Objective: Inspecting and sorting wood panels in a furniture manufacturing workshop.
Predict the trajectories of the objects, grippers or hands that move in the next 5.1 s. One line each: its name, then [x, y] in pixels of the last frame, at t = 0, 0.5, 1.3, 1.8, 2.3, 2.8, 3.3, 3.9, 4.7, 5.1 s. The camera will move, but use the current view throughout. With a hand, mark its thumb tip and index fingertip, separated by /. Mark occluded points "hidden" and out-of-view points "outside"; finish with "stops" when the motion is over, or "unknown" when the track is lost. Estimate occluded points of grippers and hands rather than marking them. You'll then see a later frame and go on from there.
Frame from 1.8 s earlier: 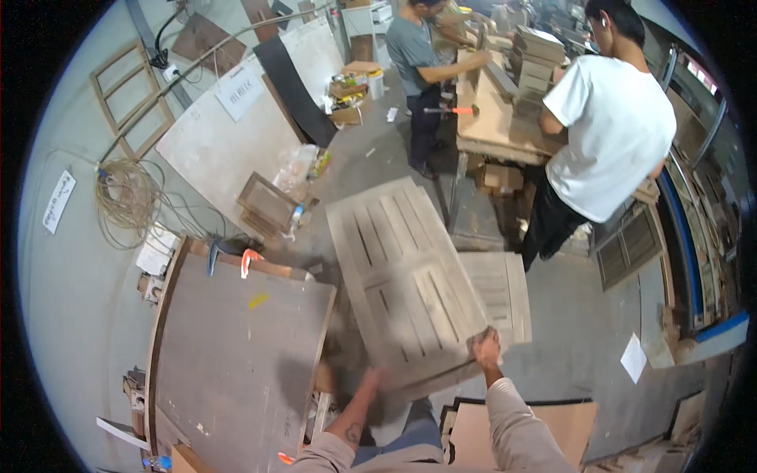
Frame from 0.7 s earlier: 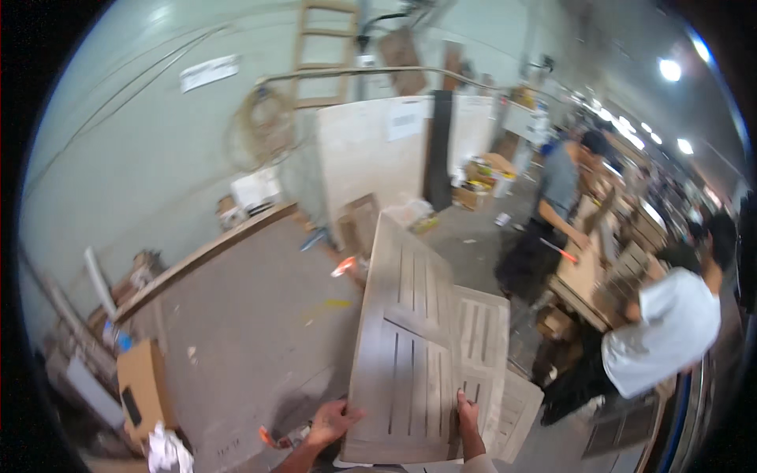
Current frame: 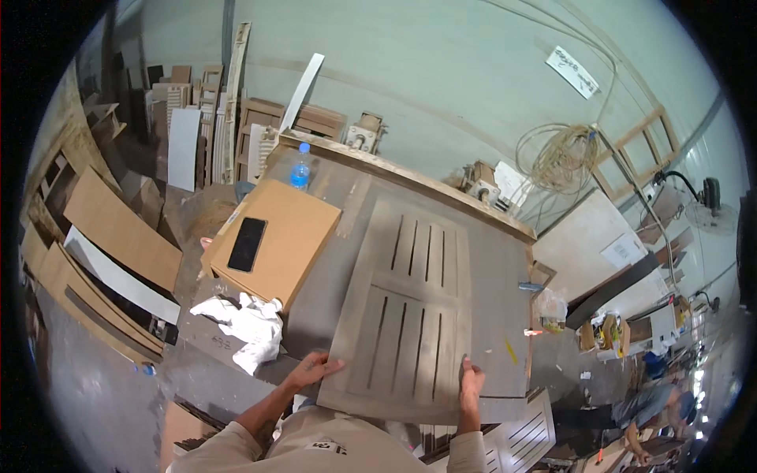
slotted wooden door panel: [408, 302] [397, 267] stops
left hand: [342, 362]/[343, 363] [351, 305]/[337, 281] [343, 313]/[335, 293] [347, 302]/[337, 281] [367, 222]/[346, 206] [368, 221]/[346, 207] [369, 221]/[347, 208] [367, 222]/[348, 210] [348, 301]/[330, 281] [321, 295]/[316, 303]
right hand: [467, 359]/[463, 367] [432, 333]/[448, 326] [428, 347]/[447, 337] [426, 348]/[448, 337] [428, 327]/[451, 317] [430, 326]/[452, 316] [431, 327]/[453, 318] [430, 328]/[452, 319] [430, 327]/[451, 318] [426, 351]/[436, 337]

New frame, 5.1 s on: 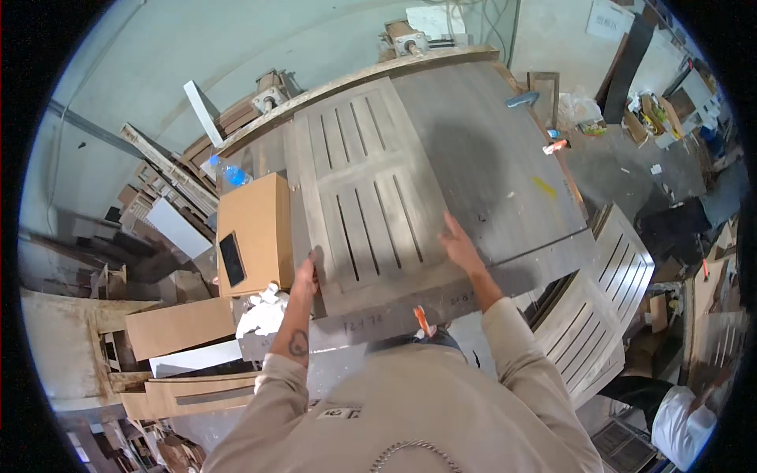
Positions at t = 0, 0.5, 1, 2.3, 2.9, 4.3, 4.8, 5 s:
slotted wooden door panel: [364, 180] [282, 247] [282, 238] outside outside outside outside outside
left hand: [317, 250]/[322, 257] [257, 250]/[260, 259] [326, 300]/[322, 314] [433, 321]/[453, 316] outside/[408, 462] [374, 436]/[382, 429] [421, 369]/[418, 360] [448, 358]/[442, 354]
right hand: [443, 235]/[447, 214] [410, 273]/[421, 259] [376, 315]/[382, 298] outside outside/[316, 470] [325, 447]/[325, 445] [391, 437]/[390, 434] [439, 417]/[438, 413]

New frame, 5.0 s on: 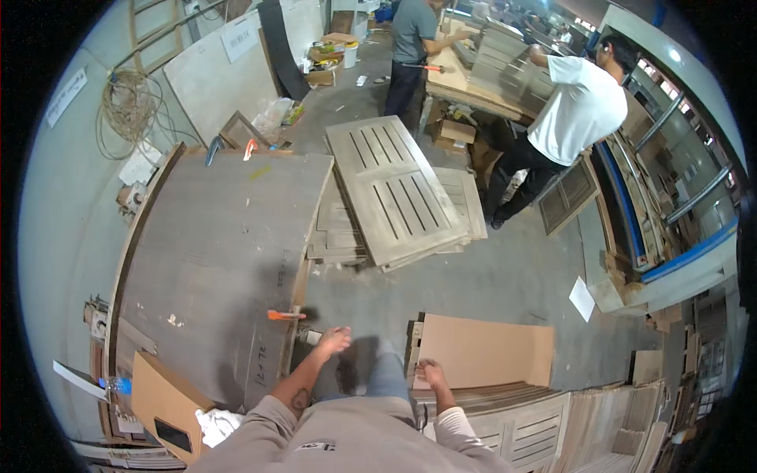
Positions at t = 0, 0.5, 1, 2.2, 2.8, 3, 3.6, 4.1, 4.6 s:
slotted wooden door panel: [390, 183] [380, 183] [382, 182] [389, 166] [390, 166] [386, 171] [340, 176] [198, 275] [183, 290]
left hand: [348, 327]/[347, 332] [366, 254]/[349, 262] [366, 252]/[350, 262] [393, 187]/[384, 201] [399, 186]/[389, 201] [400, 185]/[390, 200] [323, 208]/[324, 225] [218, 343]/[230, 339] [200, 344]/[186, 355]
right hand: [422, 361]/[419, 362] [433, 241]/[435, 219] [430, 212]/[426, 199] [428, 199]/[419, 191] [428, 199]/[429, 201] [443, 214]/[444, 220] [405, 193]/[404, 205] [258, 215]/[272, 215] [230, 251]/[230, 235]

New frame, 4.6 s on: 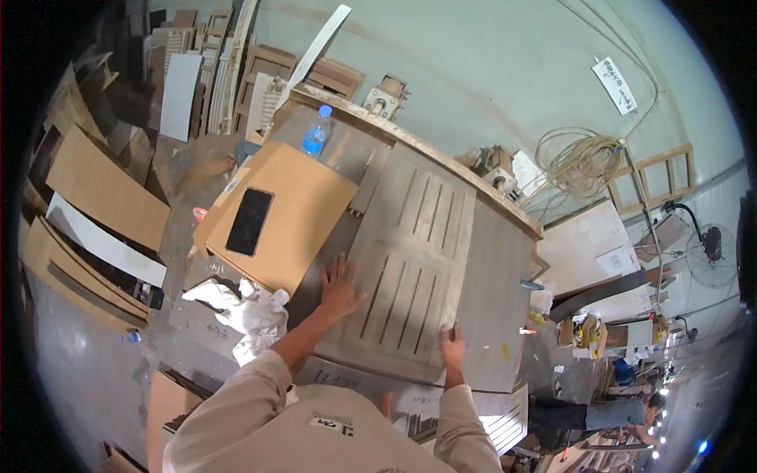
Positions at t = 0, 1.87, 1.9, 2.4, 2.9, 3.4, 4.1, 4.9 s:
left hand: [362, 292]/[351, 265] [384, 198]/[368, 178] [384, 198]/[368, 178] [384, 198]/[368, 178] [385, 199]/[369, 179] [385, 199]/[369, 181] [387, 200]/[370, 181] [330, 324]/[317, 324]
right hand: [446, 331]/[460, 328] [427, 346]/[446, 335] [428, 346]/[446, 335] [428, 344]/[447, 334] [452, 273]/[464, 268] unknown

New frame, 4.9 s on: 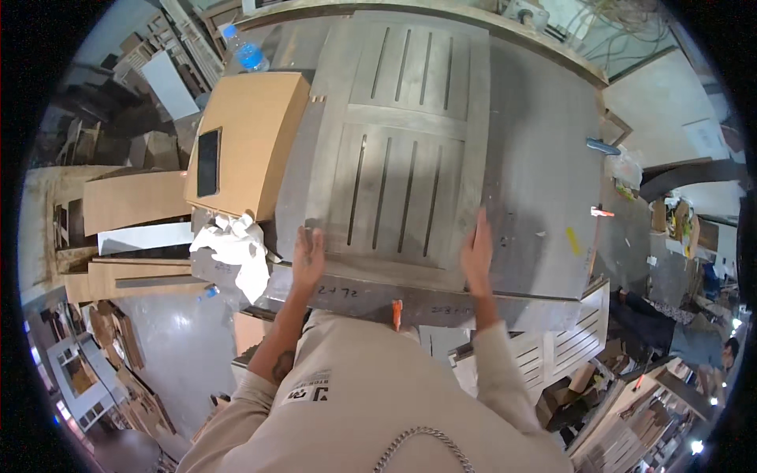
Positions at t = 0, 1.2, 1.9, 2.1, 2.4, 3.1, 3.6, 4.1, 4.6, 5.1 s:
slotted wooden door panel: [402, 130] [405, 195] [388, 361] [377, 467] outside [261, 461] [266, 453] [282, 426] [281, 416] [300, 441]
left hand: [317, 230]/[313, 231] [331, 270]/[334, 292] [380, 237]/[387, 245] [381, 253]/[392, 259] [364, 343]/[371, 330] [307, 430]/[312, 413] [307, 427]/[311, 414] [319, 382]/[315, 372] [330, 335]/[324, 325] [405, 343]/[393, 336]
right hand: [472, 232]/[483, 208] [417, 351]/[423, 312] [388, 448]/[459, 399] outside outside/[335, 470] [226, 400]/[227, 389] [231, 398]/[231, 387] [237, 362]/[236, 354] [235, 346]/[239, 349] [369, 383]/[368, 382]

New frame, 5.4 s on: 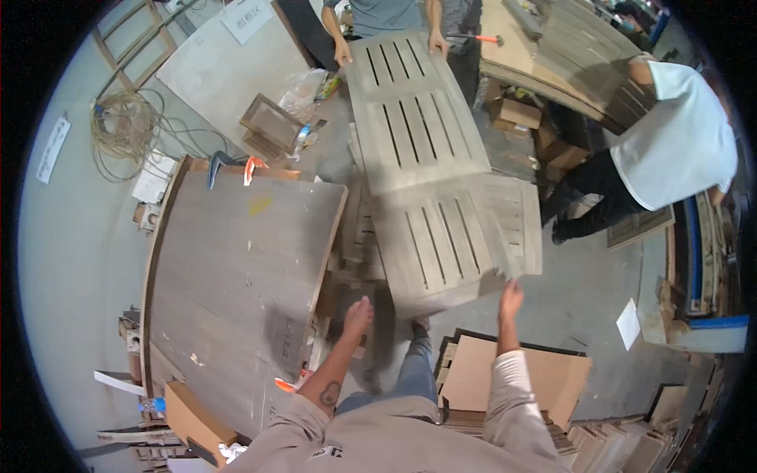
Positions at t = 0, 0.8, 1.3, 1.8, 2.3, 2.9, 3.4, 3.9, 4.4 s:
slotted wooden door panel: [408, 101] [403, 165] [288, 300] [157, 385] [163, 377] [161, 384] [146, 381] [143, 367] [152, 355]
left hand: [362, 300]/[365, 308] [396, 271]/[390, 285] [350, 297]/[345, 313] [220, 394]/[234, 402] [227, 382]/[219, 389] [233, 385]/[220, 385] [212, 374]/[199, 377] [179, 355]/[174, 368] [179, 354]/[172, 367]
right hand: [506, 279]/[503, 285] [507, 244]/[514, 255] [500, 295]/[500, 305] [278, 284]/[302, 287] [241, 290]/[248, 277] [252, 312]/[244, 291] [252, 319]/[240, 300] [249, 321]/[239, 302] [202, 295]/[199, 281]

